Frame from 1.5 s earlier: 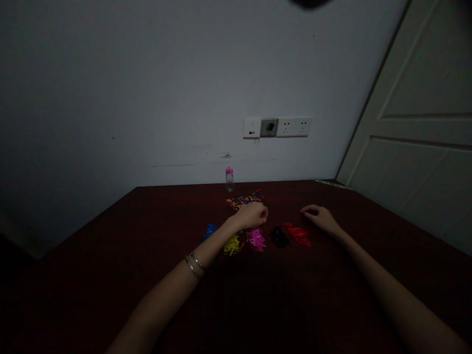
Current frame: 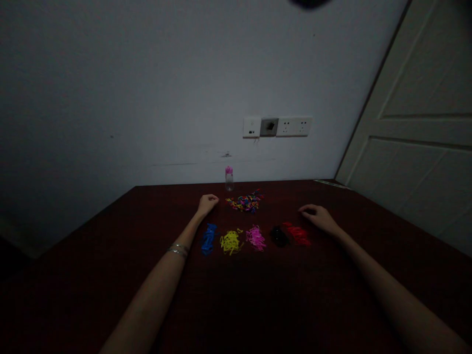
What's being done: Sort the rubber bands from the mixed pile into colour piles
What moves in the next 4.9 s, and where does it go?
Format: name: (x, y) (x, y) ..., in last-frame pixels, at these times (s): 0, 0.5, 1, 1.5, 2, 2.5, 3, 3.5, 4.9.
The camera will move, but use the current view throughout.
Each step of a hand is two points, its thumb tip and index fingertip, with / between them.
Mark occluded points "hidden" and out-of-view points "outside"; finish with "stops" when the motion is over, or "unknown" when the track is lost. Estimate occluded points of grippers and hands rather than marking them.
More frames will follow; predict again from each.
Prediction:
yellow rubber band: hidden hidden hidden (257, 204) (253, 203) (235, 231) hidden hidden hidden
right hand: (304, 213)/(299, 212) (269, 209)/(265, 205) (257, 208)/(257, 207) (258, 205)/(258, 206) (254, 203)/(255, 203) (235, 229)/(235, 231) (250, 213)/(247, 212) (301, 197)/(300, 198) (299, 199)/(298, 199)

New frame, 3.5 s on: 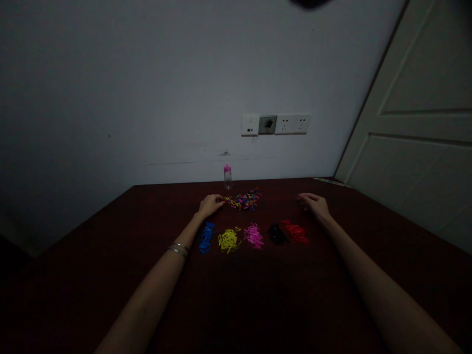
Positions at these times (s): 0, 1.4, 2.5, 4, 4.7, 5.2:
left hand: (225, 202)/(224, 200) (222, 202)/(223, 202) (222, 197)/(225, 199) (228, 187)/(229, 182) (206, 199)/(206, 196) (207, 197)/(208, 197)
right hand: (300, 196)/(299, 196) (298, 197)/(297, 197) (297, 197)/(297, 198) (293, 203)/(290, 204) (285, 204)/(282, 203) (253, 212)/(248, 207)

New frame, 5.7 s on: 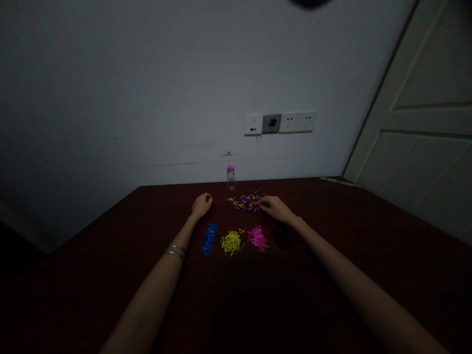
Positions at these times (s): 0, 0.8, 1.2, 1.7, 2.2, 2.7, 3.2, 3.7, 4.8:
red rubber band: (260, 204) (267, 197) (278, 214) hidden hidden hidden hidden hidden hidden
yellow rubber band: hidden hidden hidden hidden hidden (231, 199) (229, 199) (236, 193) (234, 226)
left hand: (211, 199)/(212, 198) (210, 199)/(212, 198) (209, 200)/(211, 198) (209, 200)/(211, 198) (226, 203)/(228, 197) (226, 203)/(232, 201) (225, 201)/(230, 201) (232, 193)/(235, 193) (231, 227)/(233, 226)
right hand: (262, 207)/(256, 206) (270, 202)/(266, 200) (282, 217)/(276, 215) (304, 206)/(302, 207) (315, 211)/(316, 208) stops

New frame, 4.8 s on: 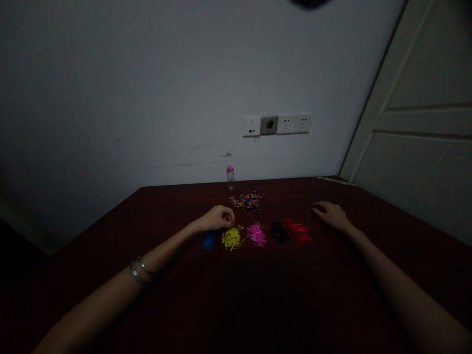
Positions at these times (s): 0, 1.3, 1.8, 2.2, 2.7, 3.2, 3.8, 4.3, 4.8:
black rubber band: hidden hidden hidden hidden hidden (263, 205) (274, 217) hidden hidden
left hand: (231, 225)/(233, 224) (205, 201)/(209, 201) (206, 201)/(210, 202) (206, 201)/(210, 202) (206, 201)/(210, 202) (206, 201)/(210, 202) (206, 202)/(210, 202) (206, 201)/(210, 202) (207, 199)/(210, 198)
right hand: (312, 209)/(311, 206) (312, 209)/(311, 205) (307, 209)/(304, 204) (273, 208)/(269, 206) (260, 209)/(258, 207) (263, 206)/(261, 206) (277, 215)/(274, 215) (284, 215)/(279, 212) (298, 211)/(294, 205)

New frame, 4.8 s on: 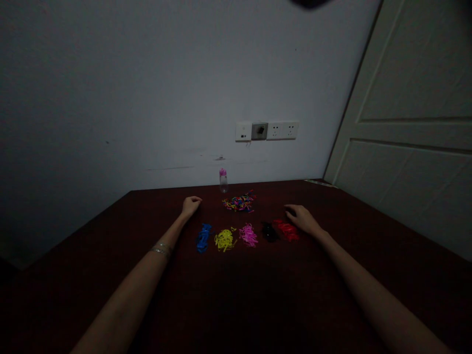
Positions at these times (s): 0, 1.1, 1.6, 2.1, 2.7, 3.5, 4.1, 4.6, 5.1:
pink rubber band: hidden (228, 207) (240, 211) (245, 220) hidden hidden hidden hidden hidden
left hand: (200, 202)/(203, 201) (227, 208)/(228, 208) (237, 213)/(240, 215) (243, 218)/(245, 219) (208, 196)/(208, 202) (210, 199)/(209, 206) stops
right hand: (287, 213)/(284, 207) (287, 213)/(283, 210) (287, 213)/(282, 210) (287, 213)/(282, 210) (287, 213)/(282, 210) (261, 209)/(258, 208) (255, 213)/(250, 209) (255, 210)/(248, 206) (257, 209)/(251, 204)

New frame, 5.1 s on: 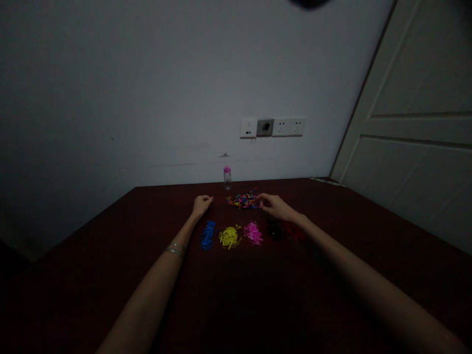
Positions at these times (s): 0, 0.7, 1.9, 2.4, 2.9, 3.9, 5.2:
pink rubber band: (256, 200) (252, 221) hidden hidden hidden hidden hidden
blue rubber band: hidden hidden hidden (226, 202) (224, 201) (213, 214) hidden
left hand: (213, 198)/(212, 203) (213, 198)/(212, 203) (227, 204)/(226, 203) (224, 203)/(225, 203) (223, 200)/(224, 201) (209, 212)/(212, 213) (199, 196)/(202, 201)
right hand: (261, 207)/(255, 202) (274, 208)/(267, 203) (294, 210)/(292, 206) stops

